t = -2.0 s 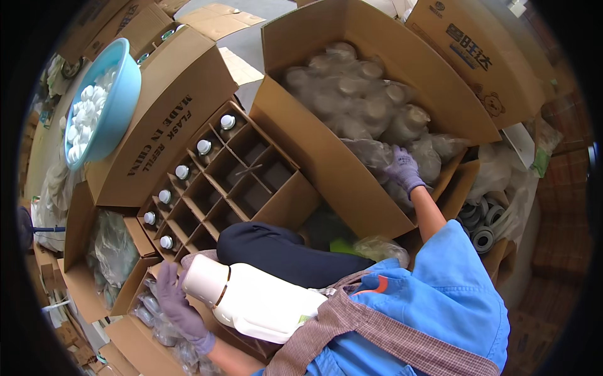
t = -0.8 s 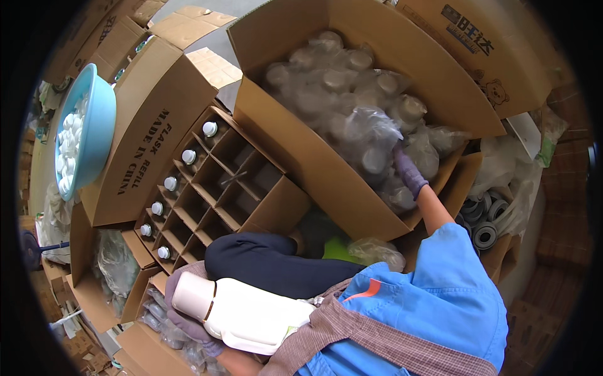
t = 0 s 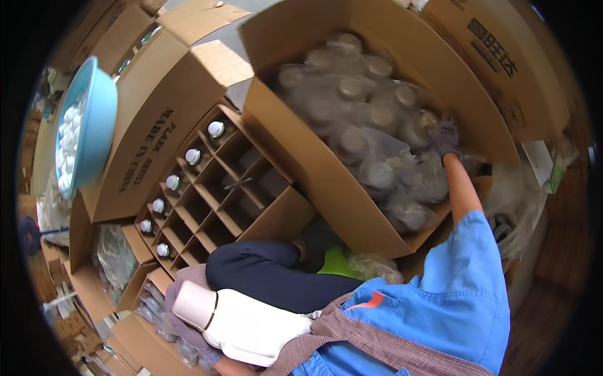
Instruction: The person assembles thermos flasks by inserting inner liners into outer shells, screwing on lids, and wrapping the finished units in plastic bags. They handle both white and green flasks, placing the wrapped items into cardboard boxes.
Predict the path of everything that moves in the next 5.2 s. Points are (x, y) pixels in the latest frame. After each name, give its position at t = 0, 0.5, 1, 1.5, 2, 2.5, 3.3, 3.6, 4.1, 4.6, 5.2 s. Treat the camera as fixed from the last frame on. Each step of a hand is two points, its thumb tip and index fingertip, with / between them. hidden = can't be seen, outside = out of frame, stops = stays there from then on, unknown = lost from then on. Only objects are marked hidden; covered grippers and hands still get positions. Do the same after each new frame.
cream thermos flask with pinkish cap: (243, 324) (240, 317) (240, 315) (240, 315) (240, 315) (258, 324) (241, 365) outside (219, 371) (241, 348) (225, 352)
clear plastic bag: (429, 127) (290, 151) (139, 262) (155, 268) (169, 319) (234, 336) (247, 366) (233, 365) (215, 371) (240, 349) (225, 351)
left hand: (173, 322)/(171, 290) (166, 307)/(178, 279) (160, 233)/(167, 229) (177, 262)/(177, 259) (237, 331)/(233, 331) (295, 366)/(294, 365) (229, 346)/(219, 354) (216, 354)/(209, 360) (224, 361)/(220, 364) (241, 318)/(240, 317) (217, 357)/(216, 356)
right hand: (432, 122)/(440, 117) (291, 131)/(296, 137) (134, 205)/(136, 183) (166, 225)/(170, 226) (256, 284)/(262, 270) (332, 338)/(323, 336) (332, 275)/(321, 277) (295, 246)/(284, 247) (247, 281)/(239, 284) (239, 270)/(232, 272) (231, 265)/(226, 265)

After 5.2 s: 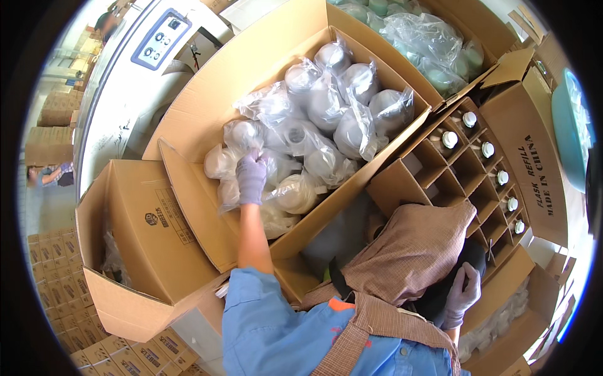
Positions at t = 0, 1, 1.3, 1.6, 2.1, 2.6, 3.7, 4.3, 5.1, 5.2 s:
grey-white thermos shell: (275, 165) (263, 161) (255, 163) (264, 160) (459, 301) (445, 277) (434, 297) (443, 325) (445, 319) (446, 319)
silver glass liner: (448, 141) (448, 141) (448, 141) (448, 141) (448, 141) (451, 145) (506, 268) hidden hidden hidden
grey-white cup lid: hidden hidden hidden hidden hidden hidden (393, 326) (382, 323) (387, 307) (387, 307)
left hand: (264, 159)/(262, 155) (291, 164)/(292, 157) (289, 167)/(288, 161) (257, 155)/(252, 144) (426, 248)/(433, 229) (459, 248)/(467, 248) (472, 269)/(485, 210) (431, 339)/(465, 294) (420, 341)/(445, 297) (423, 341)/(446, 295)
right hand: (464, 270)/(466, 267) (411, 342)/(413, 346) (421, 344)/(425, 350) (484, 306)/(498, 298) (449, 323)/(470, 316) (441, 145)/(453, 129) (519, 253)/(536, 209) (462, 340)/(479, 306) (434, 329)/(444, 318) (435, 330)/(445, 319)

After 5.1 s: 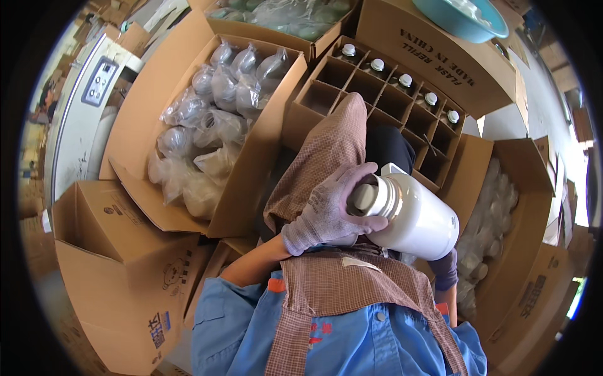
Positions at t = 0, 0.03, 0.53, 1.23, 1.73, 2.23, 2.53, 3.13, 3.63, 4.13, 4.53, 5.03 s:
grey-white thermos shell: (417, 218) (417, 217) (417, 209) (416, 199) (433, 209) (408, 202) (369, 182) (366, 180) (396, 222) (385, 197) (383, 200) (380, 186)
grey-white cup lid: (345, 241) (345, 241) (345, 241) (345, 241) (354, 216) (365, 229) (354, 233) (342, 237) (344, 234) (345, 231) (348, 238) hidden
grey threaded flask base: hidden hidden hidden hidden hidden hidden hidden hidden hidden hidden (396, 339) (505, 262)
left hand: (377, 228)/(368, 165) (381, 225)/(369, 163) (369, 169)/(364, 160) (354, 165)/(354, 157) (350, 240)/(363, 197) (360, 240)/(358, 215) (279, 237)/(273, 229) (255, 254)/(257, 257) (388, 130)/(397, 127) (379, 108)/(386, 112) (369, 117)/(378, 109) (424, 106)/(421, 70)
right hand: (423, 246)/(426, 230) (424, 246)/(428, 230) (448, 236)/(451, 219) (455, 211)/(456, 199) (459, 250)/(456, 241) (450, 204)/(463, 199) (381, 126)/(394, 120) (390, 152)/(391, 127) (391, 199)/(409, 174) (419, 336)/(424, 344) (400, 335)/(402, 338) (508, 282)/(517, 278)

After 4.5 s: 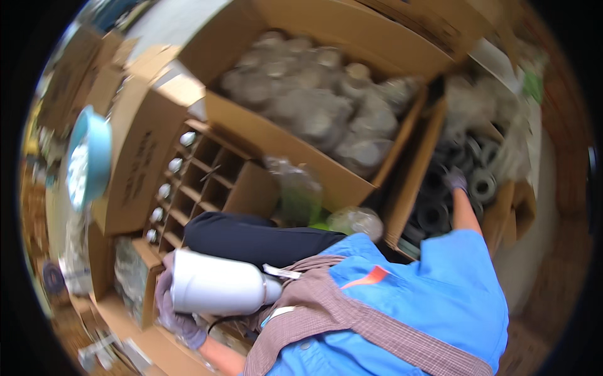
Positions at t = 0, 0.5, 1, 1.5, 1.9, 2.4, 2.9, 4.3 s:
grey threaded flask base: (450, 179) (317, 82) (126, 259) (129, 267) (168, 277) (171, 286) (170, 275) (159, 292)
left hand: (163, 295)/(164, 272) (142, 276)/(130, 248) (130, 279)/(119, 265) (153, 282)/(127, 267) (181, 300)/(166, 277) (167, 308)/(171, 280) (179, 284)/(164, 276) (161, 282)/(160, 265)
right hand: (446, 175)/(451, 170) (345, 71)/(339, 54) (150, 256)/(114, 249) (137, 235)/(143, 221) (180, 271)/(167, 257) (187, 297)/(168, 276) (161, 253)/(166, 258) (175, 290)/(169, 283)

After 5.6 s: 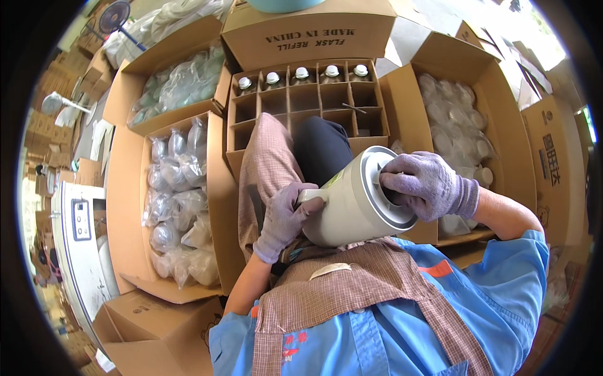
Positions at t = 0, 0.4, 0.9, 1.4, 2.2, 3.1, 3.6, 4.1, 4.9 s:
grey-white thermos shell: (347, 207) (351, 211) (359, 217) (314, 197) (311, 181) (319, 170) (304, 162) stops
grey-white cup lid: hidden hidden (298, 212) (297, 134) (291, 121) (300, 111) (290, 106) stops
grey threaded flask base: (386, 188) (397, 202) (418, 220) hidden hidden hidden hidden hidden hidden
clear plastic bag: hidden hidden hidden hidden (471, 120) (469, 142) (317, 56) (278, 70) (283, 109)
left hand: (322, 202)/(315, 190) (331, 212)/(320, 195) (323, 213)/(305, 195) (279, 118)/(287, 108) (259, 110)/(271, 112) (251, 95)/(273, 96) (301, 87)/(301, 82) (282, 93)/(270, 88) (266, 194)/(267, 186)
right hand: (402, 198)/(385, 185) (401, 216)/(394, 198) (405, 222)/(403, 214) (391, 178)/(379, 173) (346, 107)/(350, 93) (470, 141)/(475, 146) (311, 44)/(300, 48) (282, 79)/(288, 83) (346, 158)/(344, 146)

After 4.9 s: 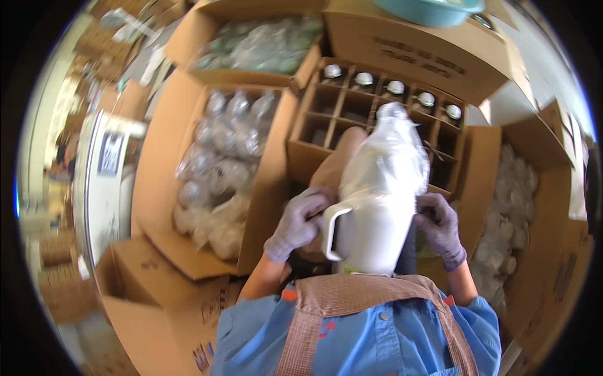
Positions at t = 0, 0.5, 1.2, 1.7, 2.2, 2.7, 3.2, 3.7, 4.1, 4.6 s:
grey-white thermos shell: (377, 211) (371, 218) (388, 240) (525, 280) (461, 251) (466, 255) (466, 255) hidden hidden hidden
grey-white cup lid: (391, 150) (380, 160) (481, 276) (507, 322) (465, 250) (467, 258) (467, 258) hidden hidden hidden
clear plastic bag: (388, 164) (369, 208) (396, 251) (533, 284) (469, 251) (472, 249) (472, 249) hidden hidden hidden
cream thermos shell: (504, 264) (504, 264) (504, 264) (504, 264) (504, 264) (499, 262) (499, 274) (506, 214) (371, 201) (389, 154)
left hand: (323, 218)/(327, 211) (319, 263)/(323, 263) (334, 264)/(327, 222) (351, 242)/(355, 221) (362, 205)/(368, 194) (364, 161)/(360, 151) (364, 160)/(361, 148) (426, 197)/(416, 140) (356, 198)/(344, 189) (369, 200)/(374, 169)
right hand: (413, 218)/(417, 205) (399, 277)/(395, 274) (364, 215)/(357, 205) (518, 280)/(524, 276) (478, 235)/(478, 235) (501, 253)/(501, 256) (511, 266)/(515, 267) (526, 242)/(524, 238) (420, 132)/(420, 125) (449, 122)/(457, 111)

